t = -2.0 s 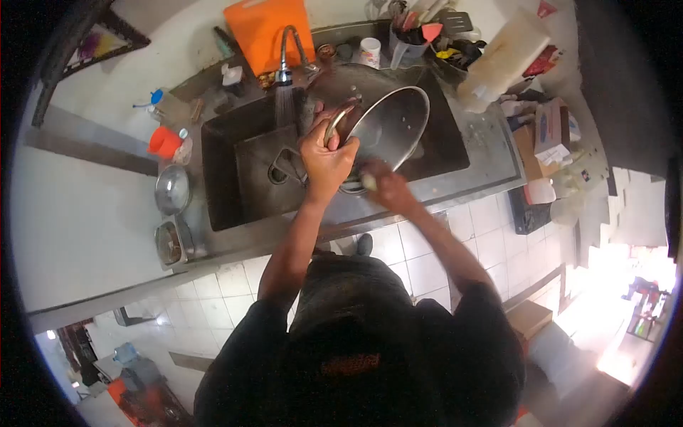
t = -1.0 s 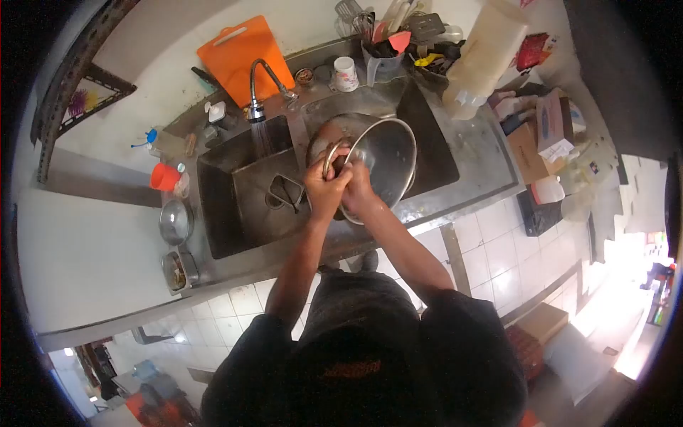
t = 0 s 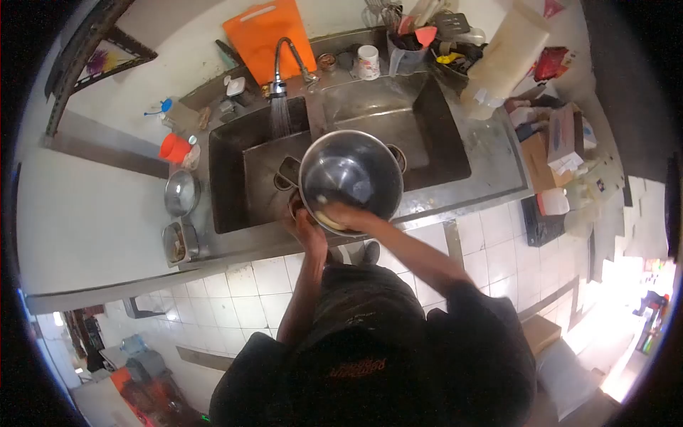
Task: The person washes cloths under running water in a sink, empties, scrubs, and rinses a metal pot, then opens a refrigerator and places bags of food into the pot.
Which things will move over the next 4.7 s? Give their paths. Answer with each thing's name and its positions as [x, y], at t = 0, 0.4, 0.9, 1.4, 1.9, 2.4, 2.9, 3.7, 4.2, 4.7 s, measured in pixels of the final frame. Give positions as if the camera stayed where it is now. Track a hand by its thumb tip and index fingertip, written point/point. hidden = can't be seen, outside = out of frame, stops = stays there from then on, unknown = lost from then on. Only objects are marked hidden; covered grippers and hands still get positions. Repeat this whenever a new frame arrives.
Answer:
large metal pot: [350, 179] [351, 197] [347, 213] [327, 206] [341, 217] [335, 211] [336, 207] [233, 184] [251, 162] [240, 144]
yellow sponge: [328, 218] [337, 234] [324, 189] [316, 246] [343, 195] hidden hidden [185, 165] [186, 198] [186, 198]
left hand: [308, 208]/[308, 202] [298, 205]/[299, 198] [292, 196]/[300, 188] [284, 201]/[288, 193] [300, 210]/[298, 198] [296, 210]/[293, 195] [298, 203]/[297, 187] [214, 195]/[208, 189] [228, 166]/[227, 161] [221, 143]/[219, 136]
right hand: [318, 206]/[316, 199] [324, 232]/[329, 231] [307, 200]/[307, 199] [297, 242]/[306, 241] [316, 209]/[320, 210] [329, 198]/[327, 185] [352, 220]/[350, 214] [157, 172]/[158, 165] [200, 146]/[198, 137] [265, 82]/[277, 72]

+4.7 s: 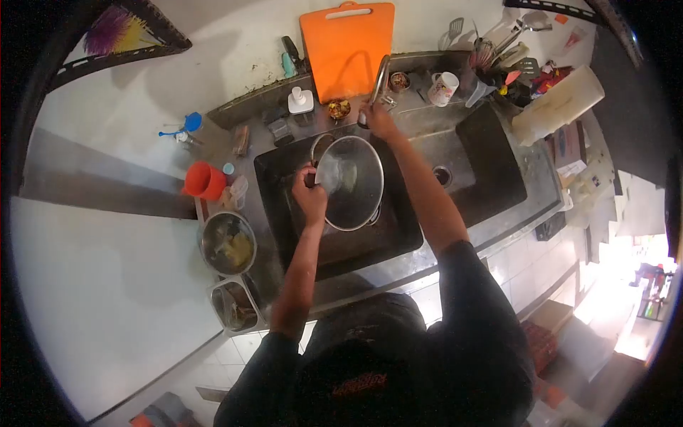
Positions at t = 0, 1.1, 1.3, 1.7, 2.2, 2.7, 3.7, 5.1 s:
large metal pot: [348, 183] [317, 172] [335, 181] [344, 189] [327, 166] [354, 187] [352, 196] [357, 175]
left hand: [314, 181]/[314, 171] [316, 187]/[306, 176] [309, 194]/[296, 190] [327, 174]/[328, 167] [324, 176]/[324, 181] [322, 171]/[309, 163] [323, 170]/[328, 163] [339, 179]/[343, 176]
right hand: [366, 104]/[375, 92] [351, 184]/[357, 180] [361, 157]/[362, 150] [346, 151]/[343, 138] [340, 203]/[332, 203] [373, 156]/[369, 150] [363, 161]/[364, 150] [355, 233]/[361, 239]

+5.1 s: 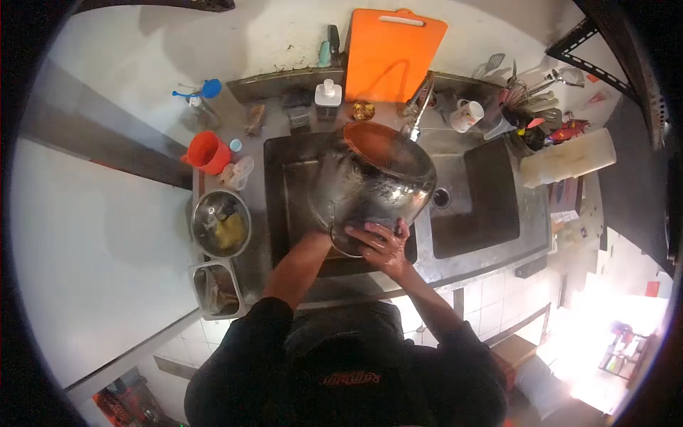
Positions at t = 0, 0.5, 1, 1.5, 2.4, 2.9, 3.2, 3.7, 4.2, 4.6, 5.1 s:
large metal pot: [372, 184] [359, 192] [364, 203] [375, 213] [354, 196] [397, 222] [379, 230] [356, 290] [319, 410] outside [326, 421]
left hand: [349, 182]/[353, 179] [320, 206]/[319, 207] [354, 194]/[347, 191] [342, 192]/[337, 182] [347, 209]/[363, 193] [350, 275]/[361, 294] [340, 286]/[341, 289] [325, 326]/[303, 325] outside/[333, 424] outside outside
right hand: [365, 243]/[370, 251] [394, 197]/[396, 189] [385, 224]/[382, 224] [400, 239]/[395, 235] [396, 262]/[398, 254] [427, 281]/[427, 274] [430, 252]/[429, 247] [406, 125]/[408, 114] [408, 142]/[414, 126] [400, 149]/[408, 134] [355, 314]/[363, 303]

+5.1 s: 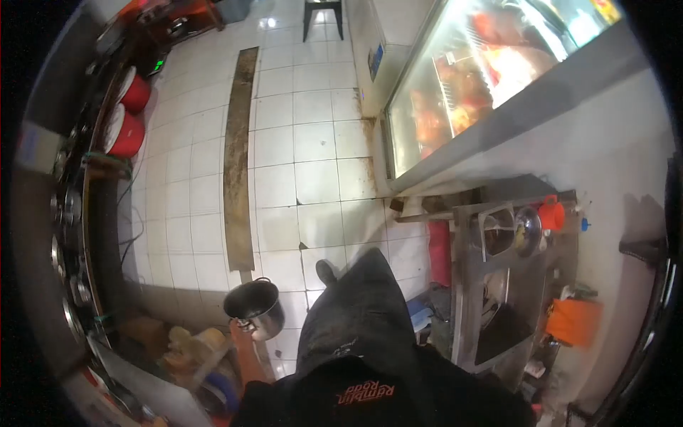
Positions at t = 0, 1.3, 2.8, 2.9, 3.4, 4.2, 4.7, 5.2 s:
large metal pot: [254, 309] [255, 29] [374, 102] [377, 103] [368, 103] [368, 101] [368, 104] [361, 96]
glass refrigerator door: [486, 75] [466, 43] [412, 196] stops
bag of orange food: hidden hidden [425, 124] [424, 116] [371, 100] [370, 97] [368, 100] [363, 90]
left hand: [234, 319]/[237, 319] [233, 32]/[236, 30] [353, 90]/[351, 91] [357, 91]/[353, 92] [350, 90]/[348, 91] [348, 93]/[347, 91] [349, 98]/[347, 96] [344, 87]/[344, 87]
right hand: [454, 344]/[458, 345] [377, 9]/[375, 19] [432, 122]/[434, 129] [432, 116]/[434, 123] [419, 124]/[422, 130] [446, 126]/[447, 133] [442, 115]/[443, 123] [350, 101]/[354, 105]

